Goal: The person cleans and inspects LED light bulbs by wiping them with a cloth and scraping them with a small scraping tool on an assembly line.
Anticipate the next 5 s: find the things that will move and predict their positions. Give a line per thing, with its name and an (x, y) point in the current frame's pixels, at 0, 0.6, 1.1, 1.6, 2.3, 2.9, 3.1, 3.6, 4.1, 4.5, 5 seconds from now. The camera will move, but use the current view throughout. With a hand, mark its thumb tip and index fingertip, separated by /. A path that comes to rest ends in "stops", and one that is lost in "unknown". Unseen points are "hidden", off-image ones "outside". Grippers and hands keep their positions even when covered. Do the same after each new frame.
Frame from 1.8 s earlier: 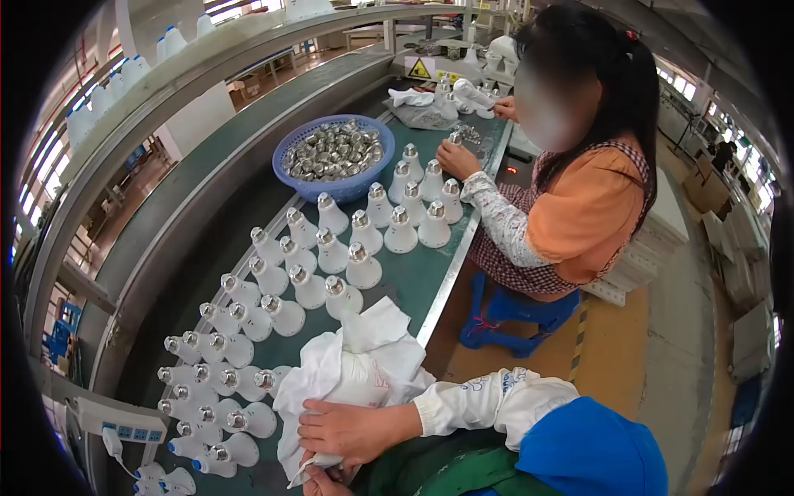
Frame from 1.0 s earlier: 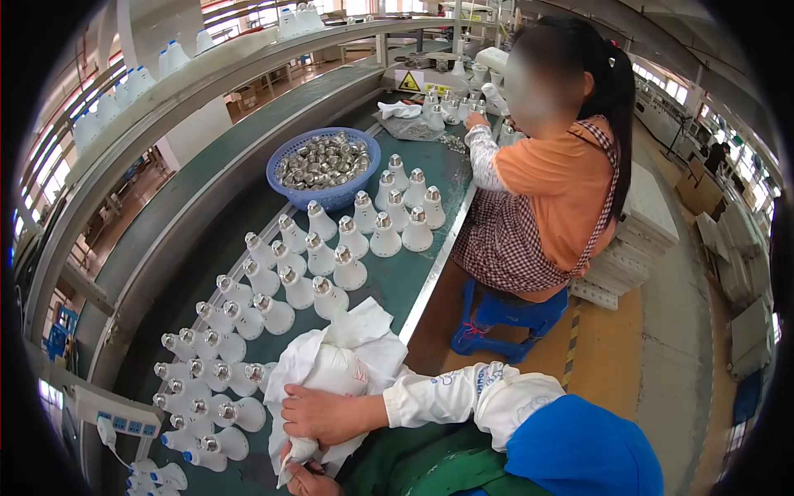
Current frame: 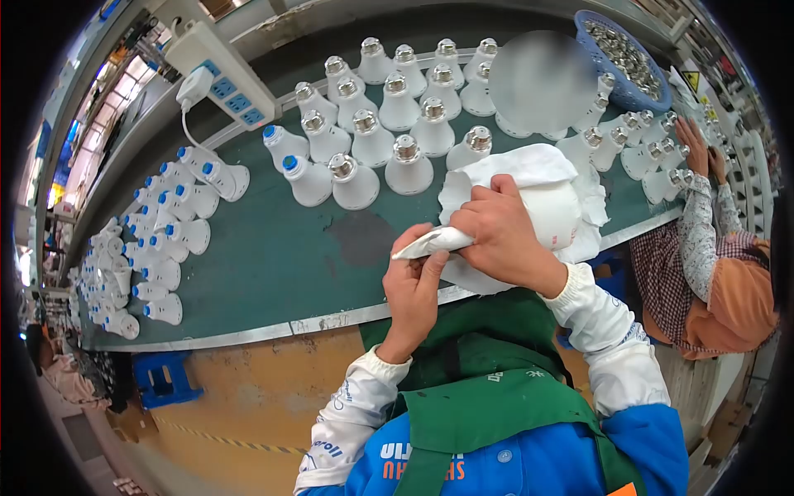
white cloth-wrapped piping bag with pointed tip: (536, 218) (524, 217) (513, 217) (525, 217) stops
white LED bulb with blue tip: (227, 180) (227, 180) (227, 180) (197, 172) (386, 249) (400, 251) (400, 251) (398, 250) (396, 248) stops
left hand: (439, 247)/(428, 227) (425, 274)/(416, 243) (214, 196)/(196, 187) (197, 171)/(186, 173) (409, 256)/(378, 231) (413, 262)/(388, 234) (411, 261)/(388, 234) (411, 261)/(389, 234) (412, 261)/(389, 228) stops
right hand: (459, 242)/(458, 231) (433, 258)/(434, 239) (431, 247)/(427, 238) (423, 249)/(428, 241) (431, 249)/(435, 234) (425, 270)/(452, 262) (427, 269)/(453, 264) (427, 265)/(449, 263) (425, 263)/(448, 258) (423, 259)/(446, 256) (421, 258)/(442, 254)

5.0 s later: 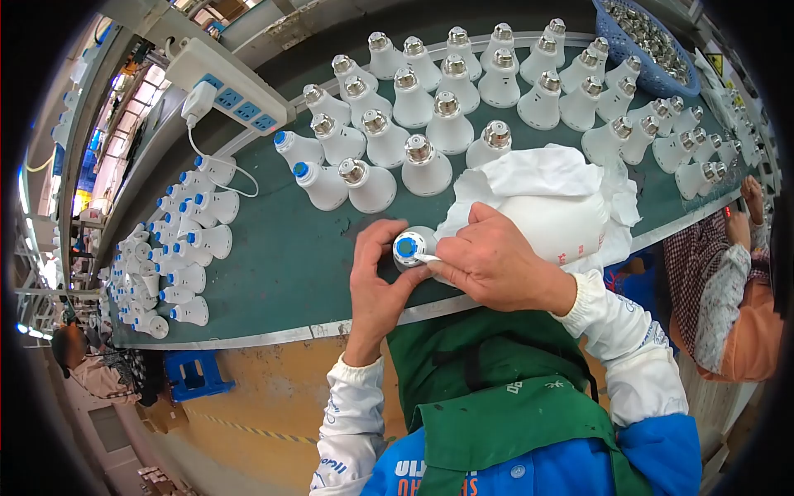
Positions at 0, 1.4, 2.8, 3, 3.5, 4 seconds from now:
white cloth-wrapped piping bag with pointed tip: (548, 231) (548, 227) (549, 226) (550, 227) (549, 229) (532, 235)
white LED bulb with blue tip: (412, 248) (416, 244) (416, 240) (416, 239) (407, 210) (405, 213)
left hand: (427, 267)/(401, 230) (430, 263)/(411, 222) (429, 261)/(414, 219) (435, 254)/(408, 225) (425, 220)/(389, 196) (213, 237)/(189, 249)

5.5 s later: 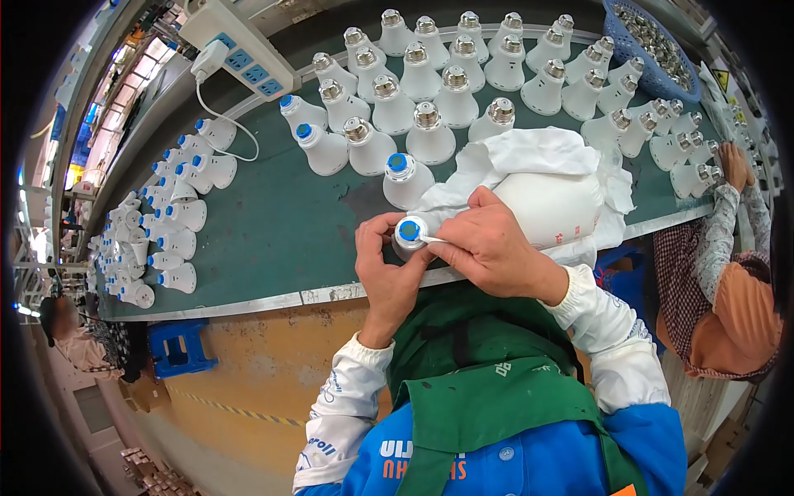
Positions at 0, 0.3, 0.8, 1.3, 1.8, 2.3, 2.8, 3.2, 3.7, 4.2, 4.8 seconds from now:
white LED bulb with blue tip: (412, 234) (410, 233) (410, 233) (410, 232) (410, 231) (409, 232) (411, 231) (409, 232) (413, 232) (423, 228) (282, 161)
left hand: (431, 246)/(403, 221) (429, 247)/(403, 213) (430, 251)/(406, 210) (426, 255)/(406, 210) (423, 252)/(406, 205) (420, 255)/(414, 209) (426, 257)/(417, 196) (419, 258)/(417, 209) (435, 251)/(412, 214) (434, 235)/(407, 216) (288, 153)/(260, 153)

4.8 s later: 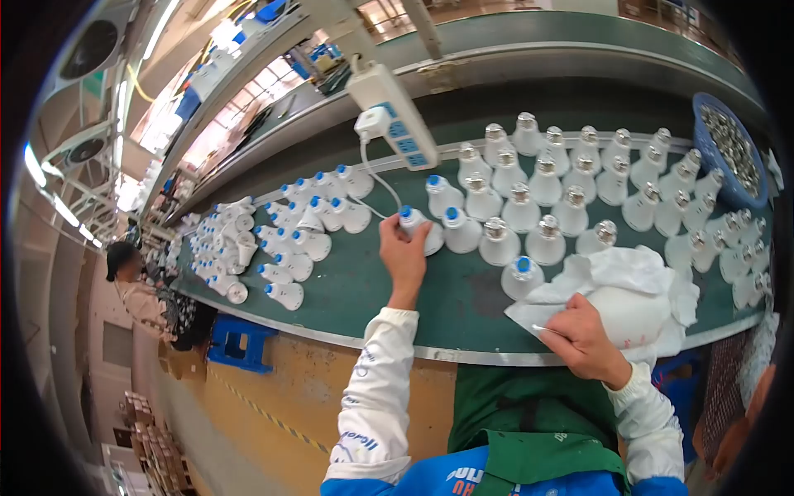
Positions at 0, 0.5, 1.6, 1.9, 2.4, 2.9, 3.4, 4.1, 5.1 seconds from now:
white LED bulb with blue tip: (352, 215) (353, 215) (516, 320) stops
left hand: (428, 226)/(402, 218) (351, 205)/(337, 207) (526, 331)/(516, 309) (531, 333)/(520, 308) (531, 340)/(521, 303) (526, 341)/(522, 304) (528, 345)/(528, 305) (531, 343)/(530, 305) (523, 346)/(522, 303)

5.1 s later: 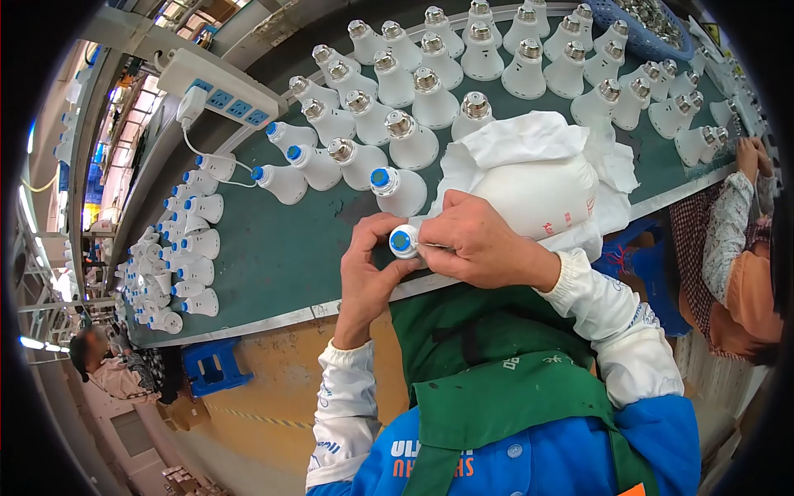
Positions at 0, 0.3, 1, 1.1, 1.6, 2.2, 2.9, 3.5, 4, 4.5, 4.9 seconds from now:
white LED bulb with blue tip: (406, 242) (406, 241) (307, 234) (293, 226) (307, 211) stops
white LED bulb with blue tip: (202, 243) (202, 243) (202, 243) (202, 243) (197, 245) (204, 247) (405, 242) stops
left hand: (420, 269)/(399, 221) (422, 262)/(403, 226) (317, 238)/(287, 225) (303, 226)/(276, 216) (205, 239)/(184, 250) (204, 242)/(186, 246) (419, 257)/(391, 226) (420, 255)/(395, 226) (423, 259)/(398, 220) (421, 268)/(399, 220) (423, 274)/(402, 217)
right hand: (427, 251)/(438, 252) (429, 252)/(437, 252) (445, 266)/(432, 244) (450, 262)/(432, 238) (441, 255)/(437, 247) (429, 250)/(447, 245) (431, 267)/(455, 260) (425, 266)/(451, 260) (426, 255)/(449, 257) stops

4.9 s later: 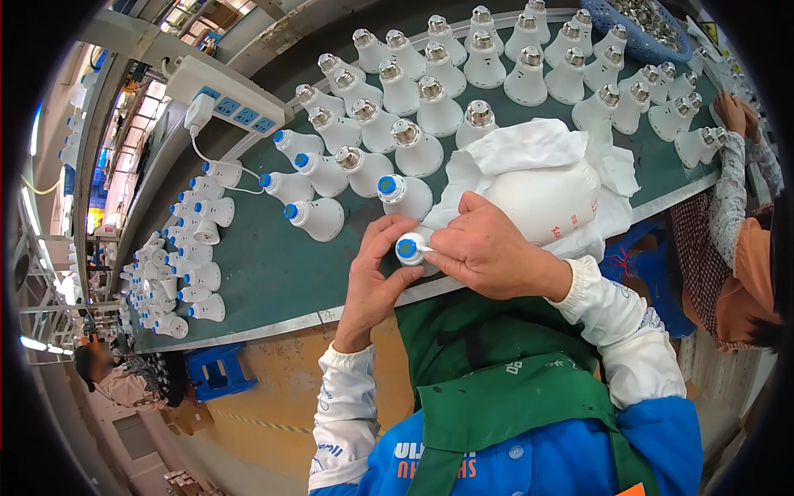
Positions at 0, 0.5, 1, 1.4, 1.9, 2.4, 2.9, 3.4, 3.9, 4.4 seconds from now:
white cloth-wrapped piping bag with pointed tip: (537, 206) (537, 205) (537, 204) (536, 205) (535, 204) (535, 205) (535, 205) (521, 221) (505, 217) (500, 215)
white LED bulb with blue tip: (412, 248) (415, 243) (412, 245) (412, 244) (411, 246) (411, 246) (412, 246) (336, 268) (284, 231) (285, 233)
left hand: (429, 279)/(409, 224) (437, 258)/(404, 231) (427, 265)/(405, 225) (427, 266)/(410, 226) (429, 271)/(404, 219) (427, 267)/(407, 229) (429, 265)/(408, 229) (346, 273)/(314, 257) (288, 236)/(255, 226) (207, 289)/(187, 313)

